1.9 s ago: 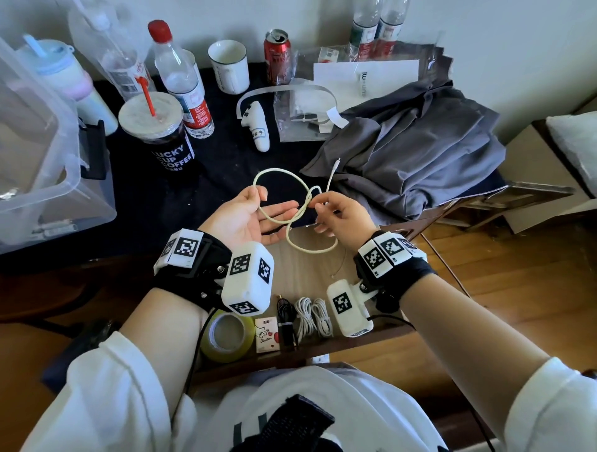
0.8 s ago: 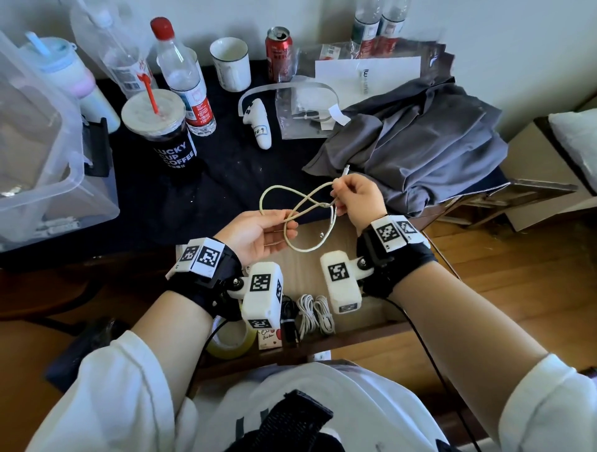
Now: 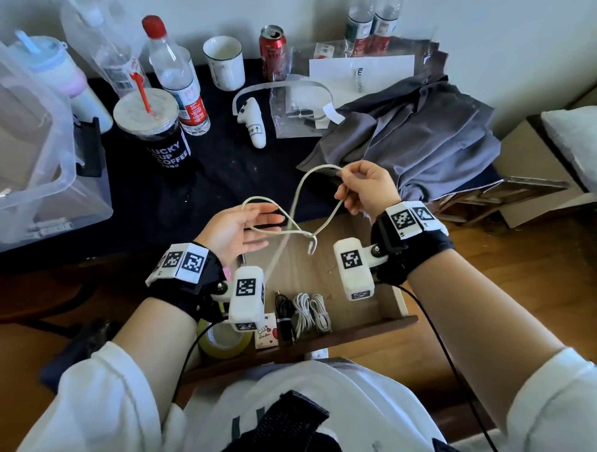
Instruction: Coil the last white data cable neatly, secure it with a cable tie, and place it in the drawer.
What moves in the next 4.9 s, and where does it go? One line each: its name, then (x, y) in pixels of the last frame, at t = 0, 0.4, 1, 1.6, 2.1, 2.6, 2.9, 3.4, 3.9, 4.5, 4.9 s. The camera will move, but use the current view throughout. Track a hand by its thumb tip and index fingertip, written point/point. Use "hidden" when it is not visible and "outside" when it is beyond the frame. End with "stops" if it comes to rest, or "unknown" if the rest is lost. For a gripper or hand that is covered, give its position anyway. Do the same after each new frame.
white data cable: (294, 216) (293, 203) (279, 220) (255, 227) (289, 207) (294, 172) (299, 157) (324, 232) (311, 246) (286, 183) (272, 210)
left hand: (260, 211)/(277, 207) (251, 200)/(266, 206) (244, 198)/(258, 201) (256, 153)/(280, 180) (249, 139)/(274, 173) (259, 185)/(262, 198) (274, 167)/(274, 197) (271, 150)/(294, 196) (277, 181)/(287, 204) (232, 173)/(250, 174) (241, 160)/(242, 143)
right hand: (344, 170)/(341, 176) (365, 177)/(355, 180) (325, 200)/(335, 208) (293, 201)/(294, 175) (293, 187)/(296, 189) (340, 166)/(347, 164) (298, 192)/(305, 168) (282, 185)/(285, 176) (287, 189)/(285, 179) (318, 198)/(318, 202) (288, 222)/(286, 226)

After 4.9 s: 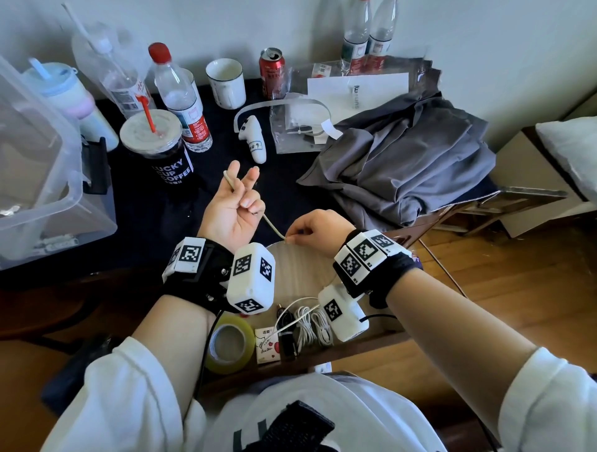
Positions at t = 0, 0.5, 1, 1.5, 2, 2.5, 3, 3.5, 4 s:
white data cable: (271, 225) (273, 222) (293, 194) (277, 191) (286, 214) (283, 207) (277, 204) (291, 220) (272, 201)
left hand: (241, 176)/(242, 160) (289, 212)/(305, 204) (268, 161)/(278, 178) (283, 177)/(283, 161) (287, 194)/(310, 208) (265, 153)/(291, 154) (276, 173)/(280, 167) (283, 178)/(315, 214) (254, 152)/(284, 151)
right hand: (288, 236)/(285, 240) (279, 213)/(281, 214) (306, 185)/(295, 181) (277, 227)/(276, 228) (295, 192)/(295, 182) (287, 216)/(273, 214) (278, 228)/(282, 229) (294, 194)/(293, 191) (278, 231)/(267, 221)

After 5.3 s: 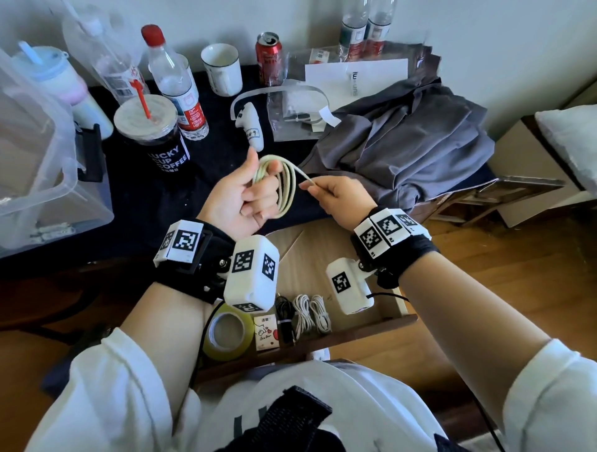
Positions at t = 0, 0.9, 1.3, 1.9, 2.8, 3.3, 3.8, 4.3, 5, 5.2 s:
white data cable: (283, 185) (266, 189) (276, 193) (284, 207) (261, 184) (295, 205) (296, 208) (299, 214) (296, 211) (301, 213)
left hand: (255, 147)/(279, 169) (268, 162)/(279, 160) (254, 154)/(277, 189) (277, 173)/(284, 203) (273, 167)/(275, 176) (269, 160)/(304, 189) (285, 170)/(306, 189) (288, 177)/(315, 191) (321, 250)/(314, 234) (320, 240)/(318, 234)
right hand: (309, 187)/(299, 185) (282, 210)/(296, 220) (305, 202)/(300, 195) (287, 161)/(295, 170) (279, 213)/(275, 213) (275, 182)/(277, 181) (278, 168)/(296, 193) (293, 166)/(306, 193) (295, 179)/(300, 205) (282, 197)/(297, 210)

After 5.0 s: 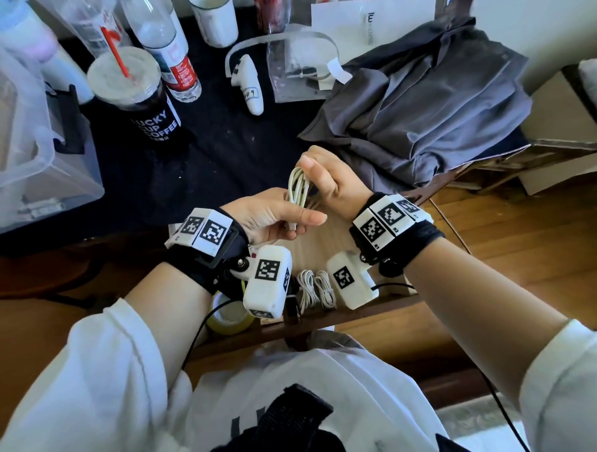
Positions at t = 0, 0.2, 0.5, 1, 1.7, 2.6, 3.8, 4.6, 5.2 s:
white data cable: (298, 189) (304, 191) (302, 184) (277, 205) (243, 250) (227, 203) (232, 170) (280, 172) (253, 170)
white plastic cable tie: (290, 231) (290, 231) (290, 231) (284, 233) (280, 235) (268, 195) (301, 163) (254, 187) (289, 176)
left hand: (326, 234)/(319, 215) (326, 221)/(323, 214) (316, 209)/(317, 205) (288, 218)/(282, 230) (253, 257)/(249, 264) (243, 207)/(243, 219) (257, 177)/(264, 185) (299, 184)/(287, 195) (271, 186)/(282, 185)
right hand: (297, 152)/(303, 182) (282, 173)/(299, 187) (290, 163)/(306, 172) (289, 207)/(297, 213) (292, 230)/(283, 227) (300, 214)/(298, 210) (324, 180)/(323, 192) (295, 197)/(300, 205) (302, 180)/(299, 166)

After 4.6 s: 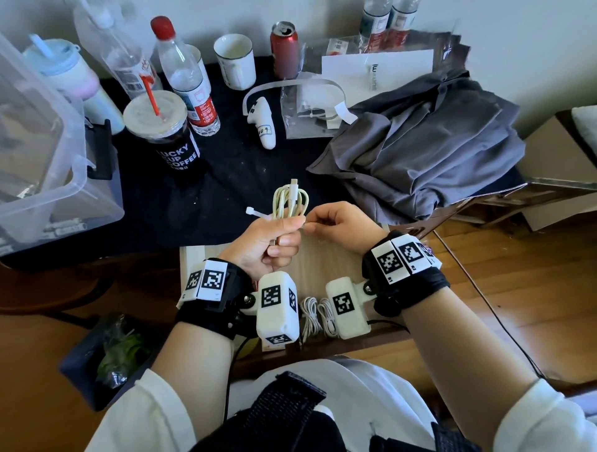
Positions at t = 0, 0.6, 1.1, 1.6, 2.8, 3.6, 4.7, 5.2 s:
white data cable: (289, 203) (265, 200) (272, 199) (271, 201) (282, 205) (280, 200) (286, 195) (287, 197)
white plastic cable tie: (265, 216) (298, 206) (298, 205) (304, 222) (303, 210) (280, 195) (270, 212) (273, 213)
left hand: (306, 215)/(295, 224) (280, 215)/(291, 215) (284, 218)/(291, 215) (282, 222)/(295, 216) (291, 222)/(303, 220) (293, 219)/(305, 215) (296, 223)/(294, 226) (292, 223)/(298, 229)
right hand: (302, 226)/(306, 233) (309, 211)/(307, 198) (311, 180)/(304, 193) (312, 178)/(309, 203) (306, 165)/(299, 175) (288, 188)/(317, 191) (276, 205)/(305, 206) (277, 206)/(305, 207)

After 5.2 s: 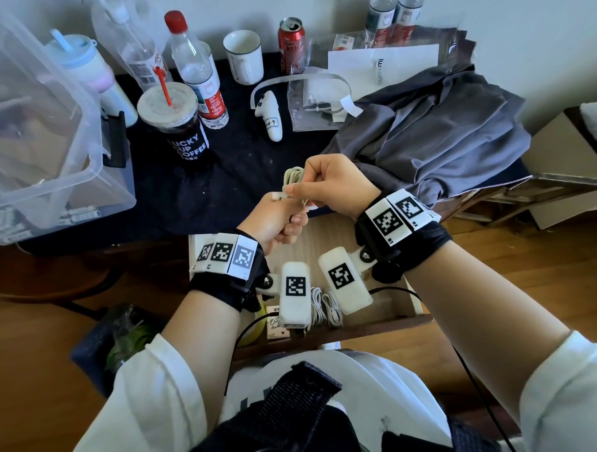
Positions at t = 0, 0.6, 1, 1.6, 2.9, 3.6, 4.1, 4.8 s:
white data cable: (294, 181) (318, 213) (311, 207) (270, 191) (281, 195) (290, 193) (293, 188) (302, 182)
white plastic cable tie: (280, 196) (281, 198) (304, 199) (298, 199) (303, 191) (313, 191) (317, 184) (320, 191)
left hand: (298, 207)/(303, 211) (310, 222)/(317, 224) (306, 225)/(320, 230) (277, 208)/(278, 205) (303, 188)/(301, 201) (300, 179)/(313, 193) (296, 191)/(309, 190) (294, 184)/(313, 187)
right hand: (283, 188)/(311, 189) (281, 199)/(282, 202) (298, 177)/(304, 180) (316, 184)/(323, 190) (299, 202)/(329, 210) (324, 194)/(333, 207) (328, 168)/(321, 167) (315, 177)/(337, 181)

